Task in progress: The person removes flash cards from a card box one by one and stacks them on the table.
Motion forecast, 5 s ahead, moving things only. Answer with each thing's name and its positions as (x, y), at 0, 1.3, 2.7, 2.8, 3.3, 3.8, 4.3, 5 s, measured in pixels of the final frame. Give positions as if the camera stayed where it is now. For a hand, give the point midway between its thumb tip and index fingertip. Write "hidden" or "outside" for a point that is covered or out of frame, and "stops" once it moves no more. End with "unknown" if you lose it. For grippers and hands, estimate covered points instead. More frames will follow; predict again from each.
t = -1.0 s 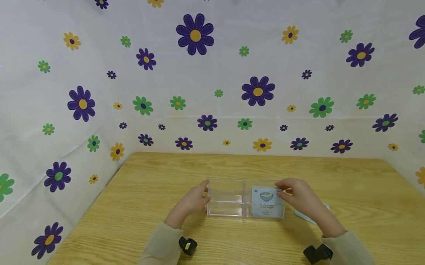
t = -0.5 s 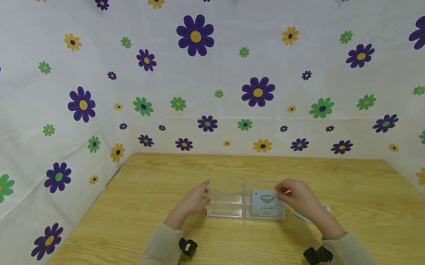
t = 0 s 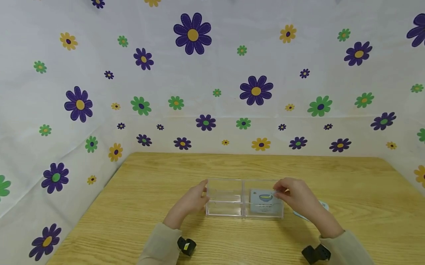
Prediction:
blue soup flash card: (266, 202) (267, 196) (286, 185) (288, 184) (300, 189) (307, 199) (311, 204) (310, 207)
right hand: (263, 189) (266, 183) (289, 175) (291, 175) (303, 179) (307, 187) (310, 191) (310, 196)

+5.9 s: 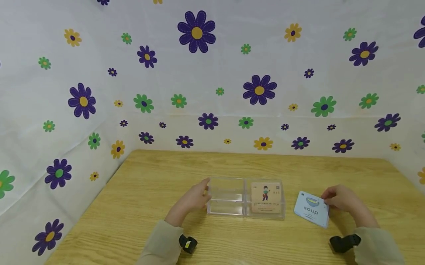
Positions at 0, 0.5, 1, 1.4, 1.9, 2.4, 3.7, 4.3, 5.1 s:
blue soup flash card: (311, 208) (311, 209) (311, 209) (311, 209) (312, 208) (313, 209) (306, 219) stops
right hand: (311, 196) (311, 197) (311, 198) (311, 198) (311, 198) (311, 197) (292, 183) (279, 183) (271, 185)

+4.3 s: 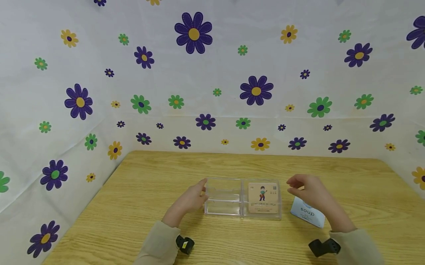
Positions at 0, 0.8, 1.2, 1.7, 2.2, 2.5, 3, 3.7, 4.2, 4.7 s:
tan play-the-guitar flash card: (263, 198) (263, 198) (263, 198) (263, 198) (261, 203) (261, 203) (263, 202) (266, 197) (267, 193) (270, 188)
right hand: (276, 183) (268, 185) (266, 183) (264, 185) (262, 190) (261, 191) (262, 190) (266, 182) (268, 181) (274, 179)

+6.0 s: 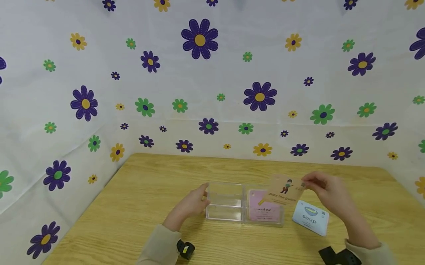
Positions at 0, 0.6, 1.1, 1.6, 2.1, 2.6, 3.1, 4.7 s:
tan play-the-guitar flash card: (286, 190) (294, 194) (298, 198) (309, 200) (311, 209) (311, 213) (311, 215) (310, 217)
right hand: (291, 179) (298, 182) (302, 186) (311, 189) (315, 197) (315, 202) (315, 204) (311, 200)

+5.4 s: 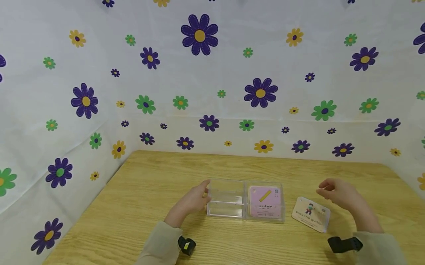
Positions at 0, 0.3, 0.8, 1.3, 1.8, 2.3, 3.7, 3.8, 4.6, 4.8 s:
right hand: (304, 187) (294, 183) (275, 176) (271, 176) (265, 180) (262, 182) (263, 185) stops

